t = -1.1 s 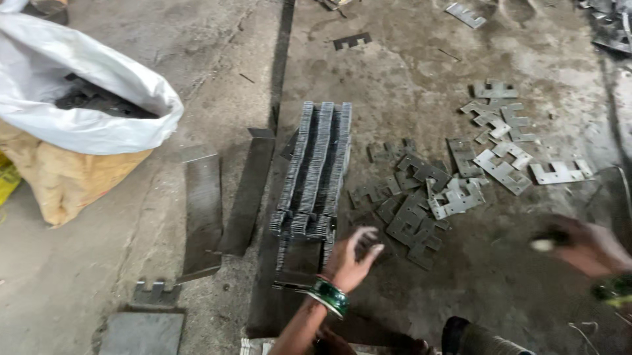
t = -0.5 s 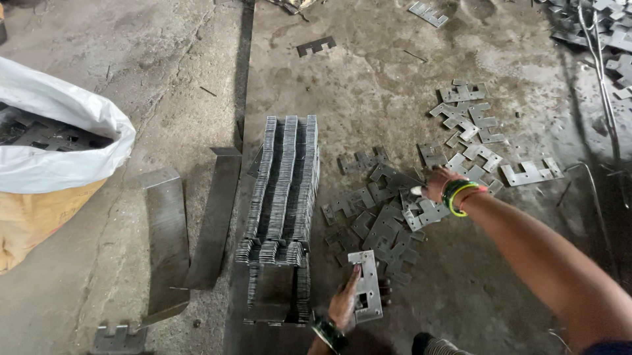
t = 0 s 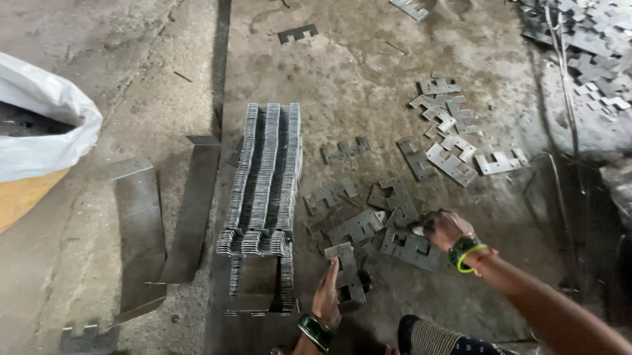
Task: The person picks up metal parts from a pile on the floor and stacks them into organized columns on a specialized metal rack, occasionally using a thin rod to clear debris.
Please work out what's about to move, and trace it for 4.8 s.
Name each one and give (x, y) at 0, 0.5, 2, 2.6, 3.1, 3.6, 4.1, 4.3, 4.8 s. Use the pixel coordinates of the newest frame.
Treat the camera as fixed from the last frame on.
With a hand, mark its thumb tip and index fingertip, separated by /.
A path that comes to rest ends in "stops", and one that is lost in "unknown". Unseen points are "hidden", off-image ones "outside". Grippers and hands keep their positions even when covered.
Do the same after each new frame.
bunch of E-shaped metal plates: (347, 274) (353, 281) (342, 277) (345, 280) (343, 286) (355, 289) (348, 285) (349, 283) (348, 290)
E-shaped metal plate: (410, 248) (395, 248) (406, 54) stops
E-shaped metal plate: hidden hidden hidden (383, 212) (450, 61) (447, 74) stops
E-shaped metal plate: hidden hidden hidden hidden hidden hidden (418, 234) (463, 132) (469, 170)
E-shaped metal plate: hidden (391, 208) (391, 208) (391, 208) (391, 208) (397, 200) (391, 219) stops
left hand: (337, 274)/(336, 255) (343, 279)/(344, 257) (314, 260)/(320, 255) (311, 265)/(319, 267) (316, 266)/(319, 262) (334, 264)/(337, 256) (341, 266)/(344, 262) (339, 265)/(347, 257) (327, 265)/(329, 260)
right hand: (421, 227)/(424, 215) (415, 270)/(410, 247) (381, 248)/(365, 228) (383, 221)/(377, 202) (406, 210)/(397, 185) (414, 211)/(401, 188) (440, 242)/(422, 217) (424, 244)/(413, 228) (406, 233)/(394, 210)

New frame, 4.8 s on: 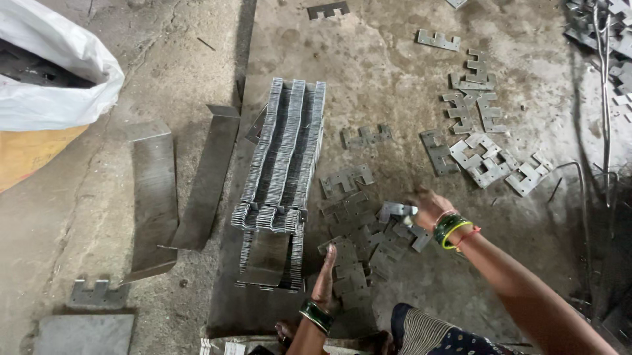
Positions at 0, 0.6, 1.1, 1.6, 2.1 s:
E-shaped metal plate: (398, 211) (446, 100) (456, 112) stops
E-shaped metal plate: (415, 235) (397, 209) hidden hidden hidden
E-shaped metal plate: hidden hidden (384, 262) (384, 262) (372, 244)
right hand: (416, 226)/(405, 201) (398, 223)/(407, 209) (371, 221)/(382, 197) (390, 239)/(370, 222) (376, 247)/(375, 220)

